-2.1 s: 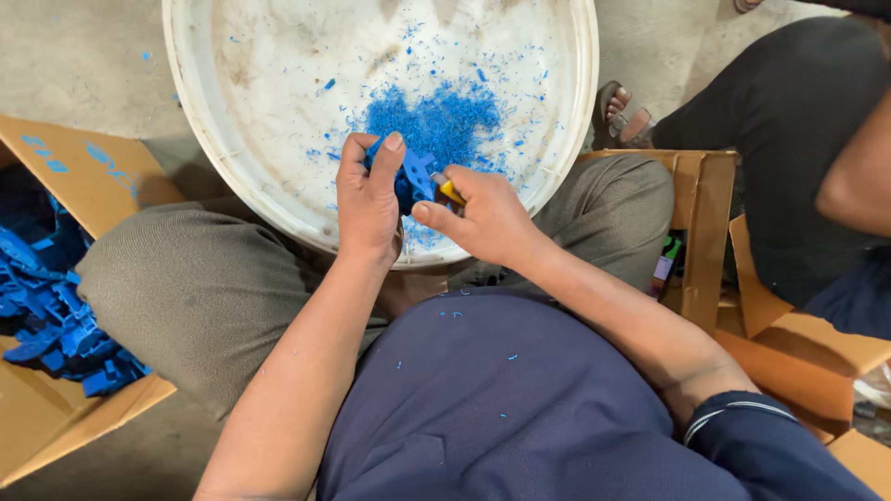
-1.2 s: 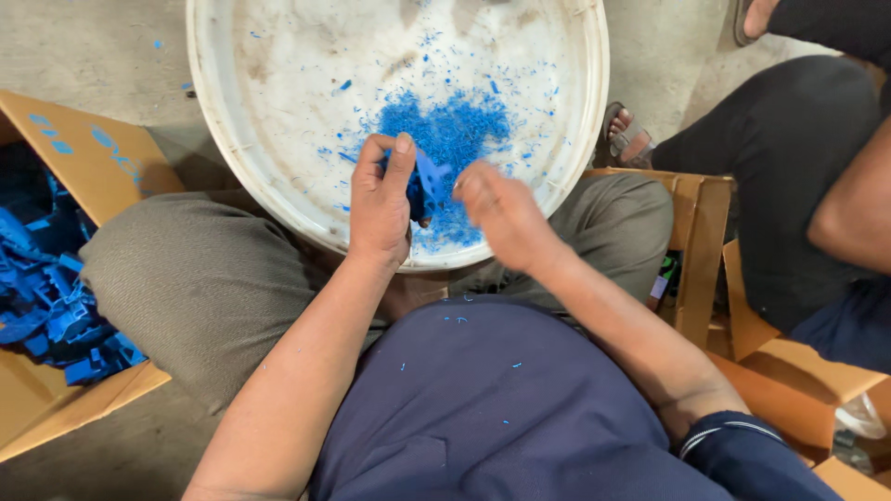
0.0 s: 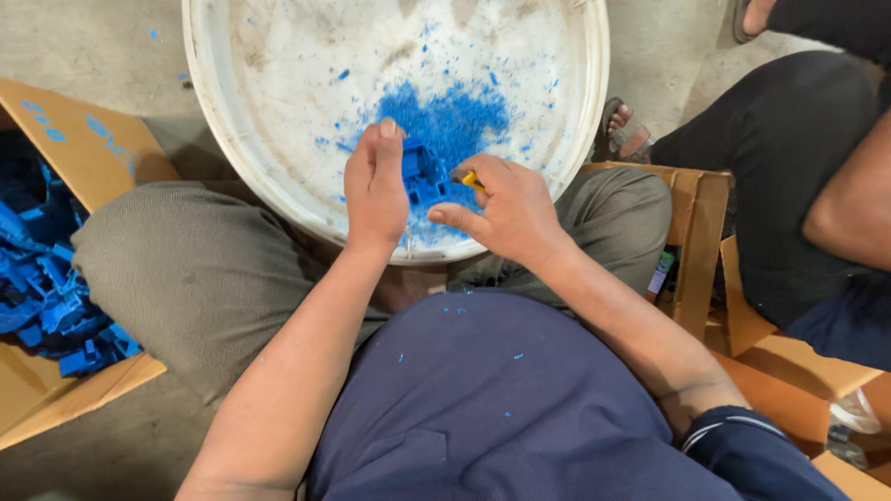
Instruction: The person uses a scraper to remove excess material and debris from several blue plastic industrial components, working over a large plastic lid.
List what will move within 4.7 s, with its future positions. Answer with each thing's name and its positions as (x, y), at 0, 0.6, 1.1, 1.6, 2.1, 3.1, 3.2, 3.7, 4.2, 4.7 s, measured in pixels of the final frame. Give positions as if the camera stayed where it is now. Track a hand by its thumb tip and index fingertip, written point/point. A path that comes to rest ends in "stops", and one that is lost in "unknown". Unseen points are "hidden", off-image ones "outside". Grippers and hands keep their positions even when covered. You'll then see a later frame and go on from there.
blue plastic component: (422, 173) (425, 181) (423, 171) (434, 181) (434, 193) (432, 181) (429, 185) (433, 190) (429, 188) (428, 174)
yellow utility knife: (471, 180) (462, 196) (466, 186) (472, 175) (464, 178) (482, 175) (479, 174) (468, 178) (462, 191) (461, 173)
left hand: (387, 126)/(404, 141) (402, 125)/(407, 162) (399, 133)/(401, 131) (426, 141)/(423, 147) (430, 152)/(420, 158) (413, 140)/(425, 150) (412, 139)/(425, 164) (420, 141)/(420, 168) (420, 141)/(414, 175) (404, 136)/(407, 168)
right hand: (430, 218)/(460, 177) (427, 217)/(468, 200) (431, 203)/(458, 198) (446, 188)/(458, 176) (428, 239)/(466, 187) (454, 182)/(459, 181) (449, 185)/(459, 170) (429, 211)/(468, 184) (431, 205)/(467, 212) (427, 205)/(464, 176)

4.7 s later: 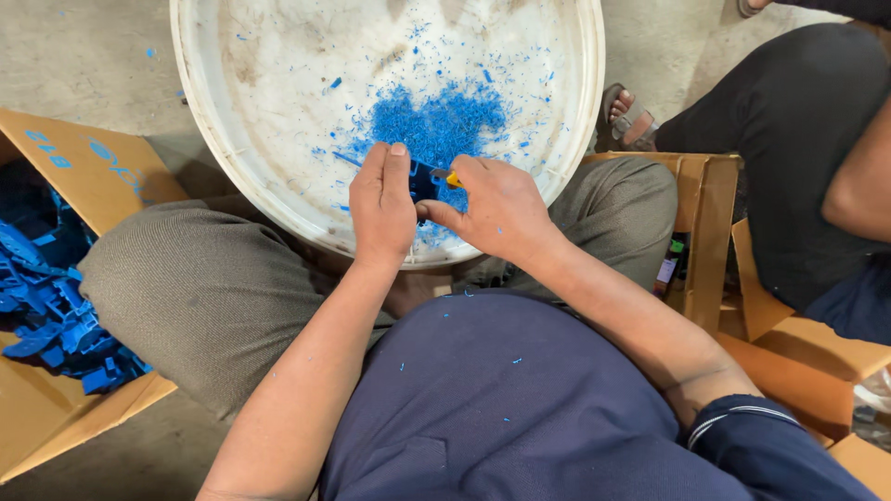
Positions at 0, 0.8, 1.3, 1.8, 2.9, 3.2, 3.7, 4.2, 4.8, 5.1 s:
blue plastic component: (422, 182) (420, 181) (426, 171) (426, 171) (420, 199) (420, 201) (419, 192) stops
yellow utility knife: (454, 180) (454, 195) (458, 188) (461, 190) (452, 183) (450, 188) (447, 203) (446, 199) (446, 194) (444, 206)
left hand: (396, 146)/(401, 177) (399, 140)/(397, 173) (415, 177)/(403, 167) (419, 180)/(407, 170) (418, 151)/(421, 175) (418, 150)/(418, 176) (418, 144)/(415, 177) (414, 140)/(414, 173) (412, 141)/(414, 172) (405, 137)/(409, 167)
right hand: (423, 213)/(458, 182) (422, 214)/(455, 200) (422, 210)/(463, 199) (426, 208)/(460, 198) (418, 242)/(453, 188) (413, 245)/(458, 192) (411, 234)/(451, 206) (409, 233)/(449, 201) (409, 242)/(448, 196) (408, 238)/(450, 211)

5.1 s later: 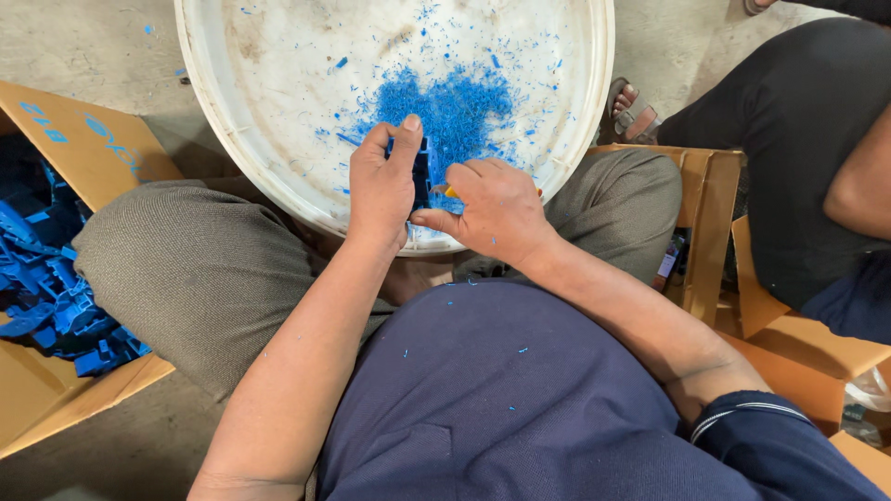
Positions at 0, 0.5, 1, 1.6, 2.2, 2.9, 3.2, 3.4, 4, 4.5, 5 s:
yellow utility knife: (451, 192) (467, 184) (463, 185) (476, 169) (466, 174) (464, 174) stops
left hand: (413, 121)/(416, 152) (379, 120)/(386, 132) (387, 128)/(396, 138) (414, 130)/(401, 136) (422, 121)/(414, 150) stops
right hand: (414, 224)/(457, 198) (427, 207)/(466, 196) (430, 193)/(463, 197) (436, 203)/(465, 174) (431, 205)/(469, 179) stops

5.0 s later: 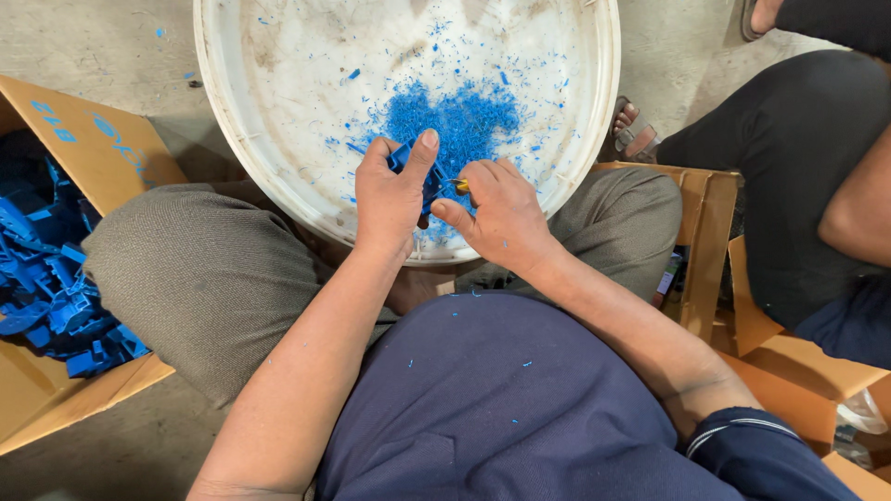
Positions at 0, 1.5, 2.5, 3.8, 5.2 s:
blue plastic component: (427, 180) (429, 175) (429, 175) (435, 190) (449, 180)
yellow utility knife: (462, 186) (466, 181) (458, 190) (472, 211) (490, 167)
left hand: (429, 134)/(416, 161) (430, 129)/(418, 158) (439, 136)/(414, 162) (447, 147)/(430, 163) (407, 142)/(411, 141)
right hand: (431, 211)/(468, 193) (430, 210)/(468, 186) (430, 213)/(458, 192) (431, 229)/(480, 214) (465, 179)/(463, 161)

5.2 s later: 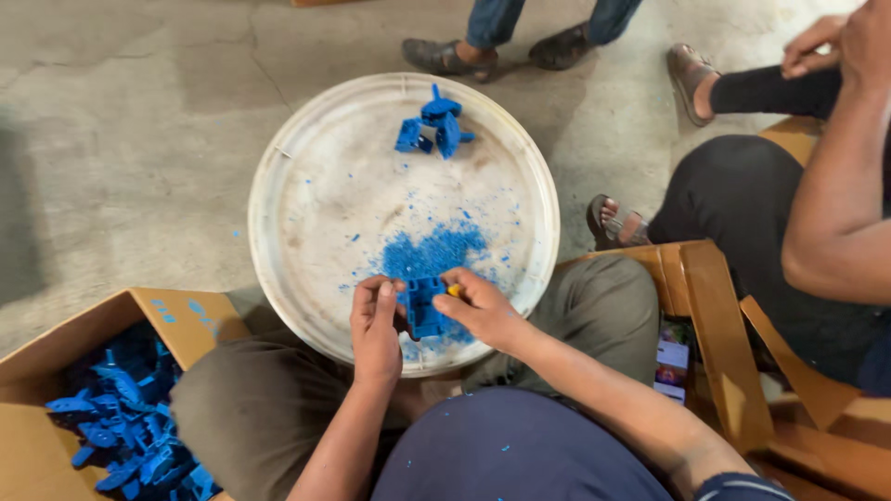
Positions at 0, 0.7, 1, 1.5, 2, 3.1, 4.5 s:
blue plastic component: (425, 308) (389, 280) (360, 274) (391, 291) (390, 294) (393, 290) (410, 285)
yellow utility knife: (455, 291) (469, 331) (468, 353) (430, 313) (424, 321) (418, 311) (447, 292)
left hand: (387, 288)/(392, 286) (348, 254)/(372, 264) (338, 258)/(346, 263) (376, 272)/(368, 286) (374, 275)/(370, 287) (376, 270)/(373, 286) (401, 264)/(400, 254)
right hand: (436, 304)/(435, 290) (469, 300)/(446, 279) (460, 349)/(448, 316) (434, 322)/(412, 296) (429, 330)/(405, 304) (431, 328)/(412, 304) (454, 301)/(441, 280)

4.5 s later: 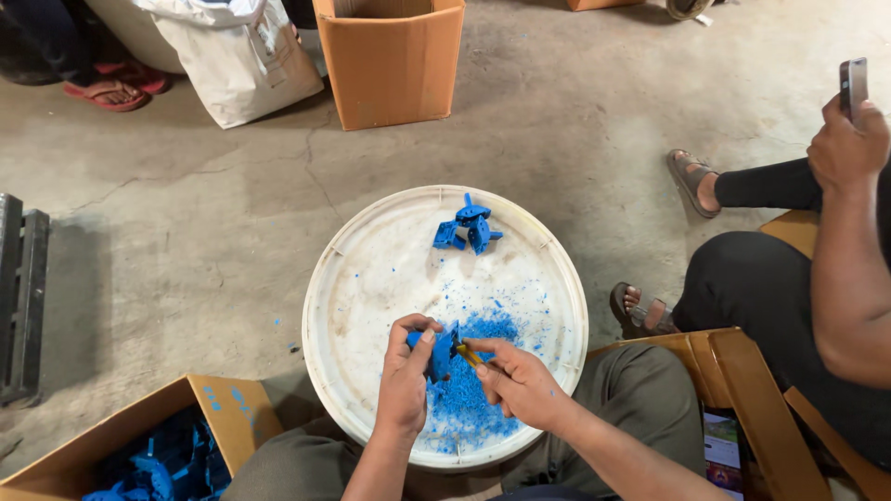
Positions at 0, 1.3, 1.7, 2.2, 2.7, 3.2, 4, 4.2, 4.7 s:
blue plastic component: (439, 352) (432, 349) (436, 360) (423, 368) (416, 341) (423, 341) (422, 336) (430, 336) (442, 335)
yellow utility knife: (473, 359) (460, 367) (458, 382) (455, 391) (455, 363) (455, 362) (440, 351) (439, 355) (481, 343)
left hand: (430, 332)/(428, 323) (418, 334)/(416, 337) (432, 342)/(433, 337) (416, 343)/(412, 350) (400, 326)/(398, 332) (409, 327)/(408, 331) (407, 322)/(408, 333) (416, 326)/(416, 335) (425, 319)/(429, 330)
right hand: (480, 368)/(468, 347) (469, 376)/(452, 356) (463, 392)/(451, 374) (464, 401)/(449, 385) (467, 377)/(452, 355) (460, 371)/(446, 350) (459, 372)/(440, 348) (457, 376)/(441, 358) (465, 342)/(469, 351)

